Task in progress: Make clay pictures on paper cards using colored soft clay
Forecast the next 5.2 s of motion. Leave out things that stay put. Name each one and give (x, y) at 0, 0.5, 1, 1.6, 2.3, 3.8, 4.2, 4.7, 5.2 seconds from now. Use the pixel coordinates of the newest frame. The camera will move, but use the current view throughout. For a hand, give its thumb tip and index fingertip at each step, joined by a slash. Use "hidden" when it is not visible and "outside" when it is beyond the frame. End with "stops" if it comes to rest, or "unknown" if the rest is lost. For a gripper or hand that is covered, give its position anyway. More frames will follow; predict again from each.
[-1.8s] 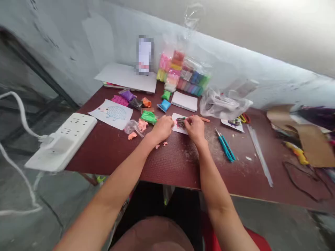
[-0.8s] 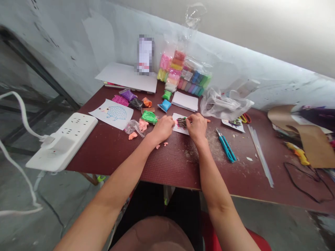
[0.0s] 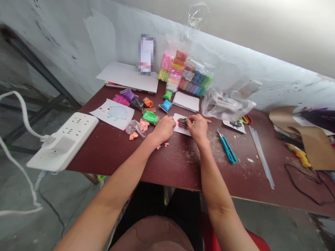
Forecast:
right hand: (188, 119)/(186, 120) (195, 116)/(193, 119) (192, 120)/(188, 121) (189, 121)/(186, 123) (189, 121)/(186, 124) (190, 119)/(189, 120) stops

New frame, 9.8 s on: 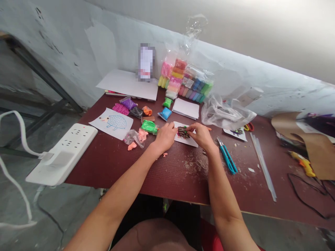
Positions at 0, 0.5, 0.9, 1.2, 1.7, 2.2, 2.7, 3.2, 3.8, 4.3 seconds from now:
short brown twig: (186, 129) (186, 129) (187, 128) (189, 127) (189, 135) (187, 133) (189, 132) (188, 135) (184, 137) (184, 136)
right hand: (189, 132)/(185, 131) (188, 132)/(185, 133) (189, 130)/(187, 130) (191, 129)/(191, 129) (189, 136)/(190, 137) (189, 132)/(187, 134) (191, 133)/(188, 134) (189, 135)/(188, 136) (183, 138)/(183, 140) (183, 137)/(183, 139)

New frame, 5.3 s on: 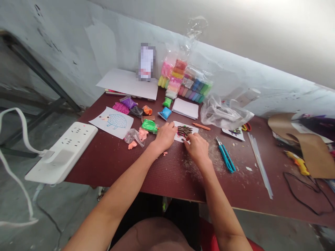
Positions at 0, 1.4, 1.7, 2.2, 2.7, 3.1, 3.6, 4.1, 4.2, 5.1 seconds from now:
right hand: (185, 140)/(186, 140) (188, 136)/(186, 138) (187, 136)/(185, 137) (187, 135)/(185, 137) (190, 138)/(189, 138) (188, 139)/(188, 140) (191, 136)/(189, 137) (188, 139)/(187, 140) stops

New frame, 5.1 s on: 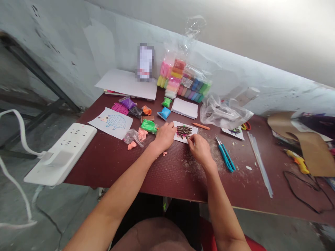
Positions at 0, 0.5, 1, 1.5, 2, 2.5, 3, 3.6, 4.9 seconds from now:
right hand: (190, 140)/(188, 142) (191, 139)/(188, 138) (190, 137)/(186, 136) (189, 136)/(187, 137) (190, 132)/(188, 134) (190, 135)/(189, 136) (189, 135)/(187, 136) (184, 139)/(184, 139) (191, 137)/(188, 137)

